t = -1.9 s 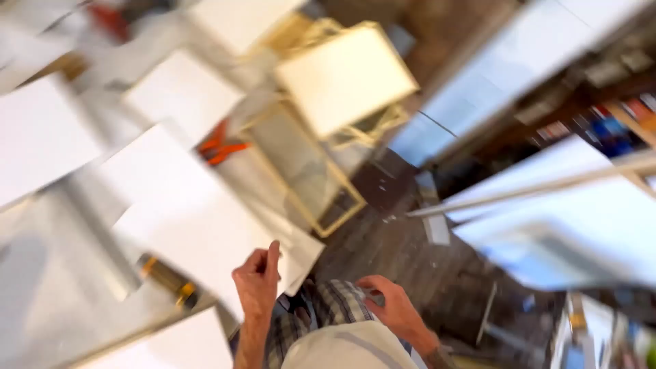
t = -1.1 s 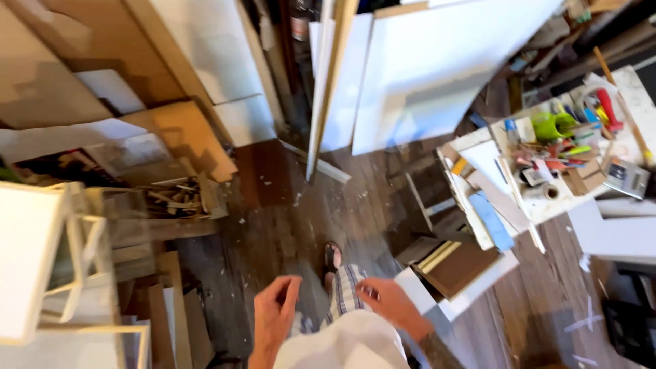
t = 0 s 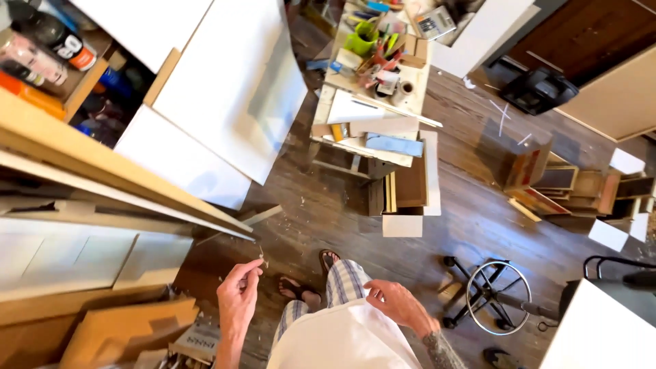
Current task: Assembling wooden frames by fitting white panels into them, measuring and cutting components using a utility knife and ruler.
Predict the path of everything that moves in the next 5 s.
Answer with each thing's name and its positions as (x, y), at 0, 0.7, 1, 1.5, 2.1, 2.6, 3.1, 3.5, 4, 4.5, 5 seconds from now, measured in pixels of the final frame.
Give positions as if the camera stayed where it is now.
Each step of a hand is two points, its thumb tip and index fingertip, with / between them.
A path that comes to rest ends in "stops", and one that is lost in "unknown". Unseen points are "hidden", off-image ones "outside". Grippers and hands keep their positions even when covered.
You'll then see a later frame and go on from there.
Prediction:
long brown MDF board with a ring mark: (162, 77) (162, 77) (162, 77) (162, 77) (218, 95) (242, 114) (211, 95) (193, 96) (155, 95) outside outside
large white-faced board with brown back: (234, 87) (234, 87) (234, 87) (250, 44) (275, 52) (291, 54) (280, 57) (270, 47) (254, 20) (240, 41) (229, 107)
left hand: (255, 271)/(263, 263) (249, 270)/(247, 264) (249, 197)/(246, 192) (170, 80)/(148, 63) (213, 102)/(213, 100) (263, 128)/(253, 114) (198, 101)/(202, 105) (167, 100)/(172, 96) unknown
right hand: (369, 297)/(364, 291) (196, 109)/(181, 90) (182, 78)/(157, 62) (196, 51)/(181, 41) (244, 62)/(239, 65) (273, 78)/(271, 76) (267, 73)/(264, 74) (256, 66)/(252, 67) (237, 58)/(231, 61) (216, 76)/(192, 58) (247, 237)/(240, 247)

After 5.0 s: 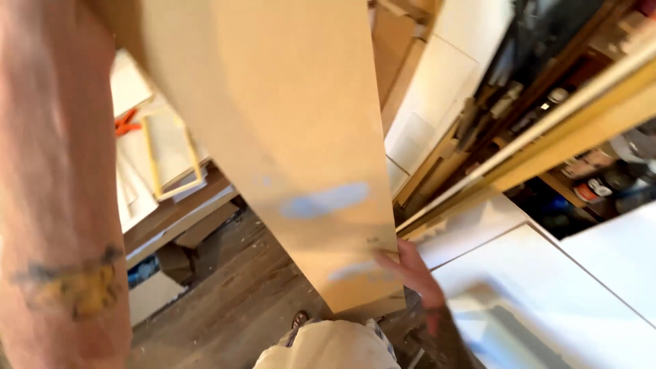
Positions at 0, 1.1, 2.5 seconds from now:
long brown MDF board with a ring mark: (292, 144) (188, 173) (162, 160)
left hand: (148, 5)/(132, 4) (164, 149)/(203, 138) (110, 249)/(121, 237)
right hand: (383, 251)/(376, 243) (279, 228)/(292, 224) (252, 216)/(270, 223)

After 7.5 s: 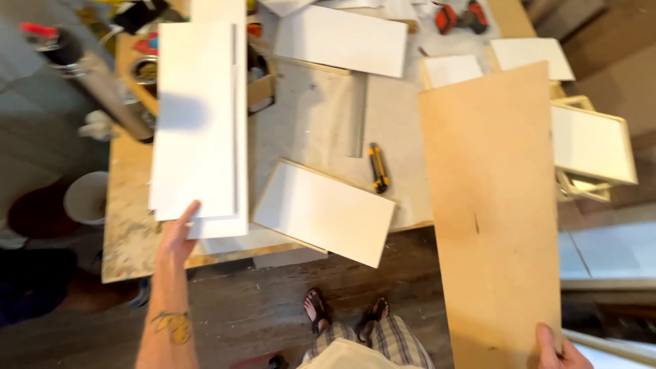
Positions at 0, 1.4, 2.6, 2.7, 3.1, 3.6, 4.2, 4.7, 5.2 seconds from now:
long brown MDF board with a ring mark: hidden (420, 213) (431, 177) (430, 173) (429, 164) (427, 155) (420, 144) stops
left hand: (200, 205)/(197, 200) (390, 311)/(378, 310) (426, 246)/(411, 242) (428, 249)/(410, 245) (422, 254)/(410, 242) (421, 253)/(409, 237) (416, 256)/(406, 248) (426, 274)/(416, 259) (343, 333)/(345, 335)

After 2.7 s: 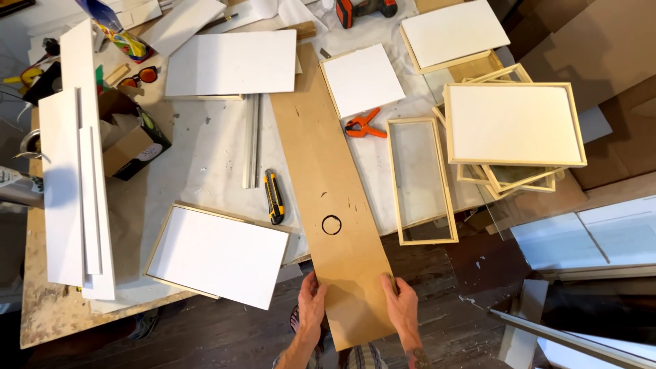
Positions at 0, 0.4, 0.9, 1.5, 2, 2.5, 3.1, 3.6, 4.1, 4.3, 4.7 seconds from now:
long brown MDF board with a ring mark: (323, 192) (321, 182) (320, 172) (318, 158) stops
yellow and black utility knife: (274, 196) (274, 196) (274, 196) (274, 196) (274, 196) (274, 196) (275, 193) (202, 177) stops
white rectangular panel: (218, 256) (218, 256) (218, 256) (218, 256) (218, 256) (218, 256) (218, 256) (218, 256) (234, 254) (242, 249) (226, 243)
small square wooden frame: (198, 251) (198, 251) (198, 251) (198, 251) (198, 251) (198, 251) (198, 251) (205, 246) (227, 257) (233, 258) (220, 254)
left hand: (323, 278)/(316, 272) (321, 283)/(317, 268) (322, 281)/(316, 263) (328, 281)/(322, 273) (326, 305)/(321, 287) outside (146, 332)/(150, 319) (156, 251)/(152, 237) (175, 256)/(176, 252) (182, 265)/(182, 261) (183, 275)/(167, 263)
right hand: (383, 277)/(394, 297) (380, 264)/(394, 285) (384, 268)/(389, 283) (387, 263)/(389, 263) (392, 279)/(399, 270) (409, 334)/(416, 327) (260, 200)/(270, 193) (195, 186)/(205, 175) (275, 271)/(286, 265) (283, 257)/(301, 242) (244, 254)/(254, 218)

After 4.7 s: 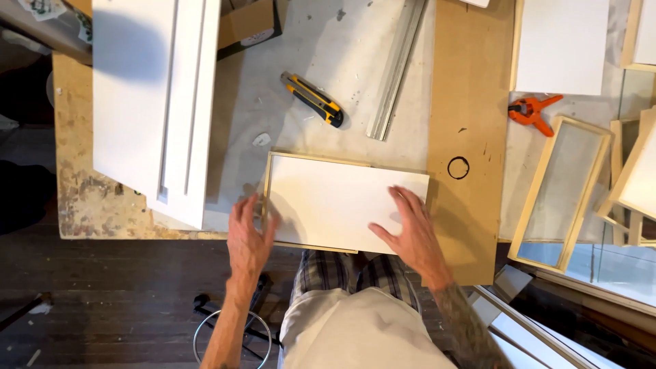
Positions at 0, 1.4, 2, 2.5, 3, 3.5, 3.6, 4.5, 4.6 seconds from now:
white rectangular panel: (346, 205) (467, 207) (366, 189) (354, 190) (353, 187) (354, 188) (354, 188) (368, 188) (443, 187)
small square wooden frame: (316, 202) (428, 200) (332, 189) (324, 191) stops
left hand: (275, 216)/(257, 197) (405, 246)/(385, 208) (320, 239)/(290, 207) (307, 239)/(281, 206) (295, 240)/(276, 207) (296, 238)/(279, 206) (297, 238)/(280, 206) (284, 242)/(281, 229) (294, 260)/(286, 270)
right hand: (369, 227)/(389, 188) (487, 171)/(475, 167) (380, 159)/(368, 143) (415, 182)/(430, 155) (411, 197)/(427, 168) (415, 193)/(434, 165) (415, 192)/(435, 165) (461, 198)/(468, 182) (524, 211)/(536, 197)

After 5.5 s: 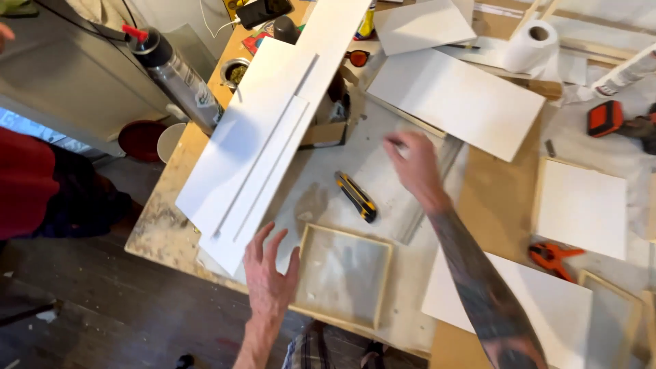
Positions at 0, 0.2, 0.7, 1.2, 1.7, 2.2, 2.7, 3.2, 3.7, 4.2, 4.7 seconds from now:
small square wooden frame: (341, 276) (341, 276) (341, 276) (341, 276) (337, 275) (340, 273) (399, 292) (395, 294) (334, 266) (323, 255) (329, 253)
white paper tissue: hidden hidden hidden (368, 94) (407, 263) (366, 264) (421, 294) (425, 304) (441, 280) (387, 111) (353, 107)
small clear glass pane: (341, 276) (341, 276) (341, 276) (341, 276) (341, 276) (340, 270) (409, 302) (425, 312) (452, 276) (378, 124) (354, 122)
left hand: (295, 249)/(282, 231) (272, 250)/(264, 232) (261, 250)/(258, 232) (272, 274)/(269, 260) (294, 276)/(291, 270) (303, 281)/(304, 268) (403, 329)/(404, 308) (400, 329)/(395, 302) (313, 282)/(308, 261) (282, 264)/(283, 252) (282, 259)/(285, 251)
right hand: (387, 144)/(386, 142) (338, 105)/(337, 108) (323, 101)/(323, 87) (381, 100)/(382, 103) (410, 261)/(418, 261) (358, 279)/(366, 276) (439, 306)/(421, 312) (425, 313)/(426, 309) (443, 275)/(456, 298) (389, 112)/(395, 122) (346, 106)/(356, 114)

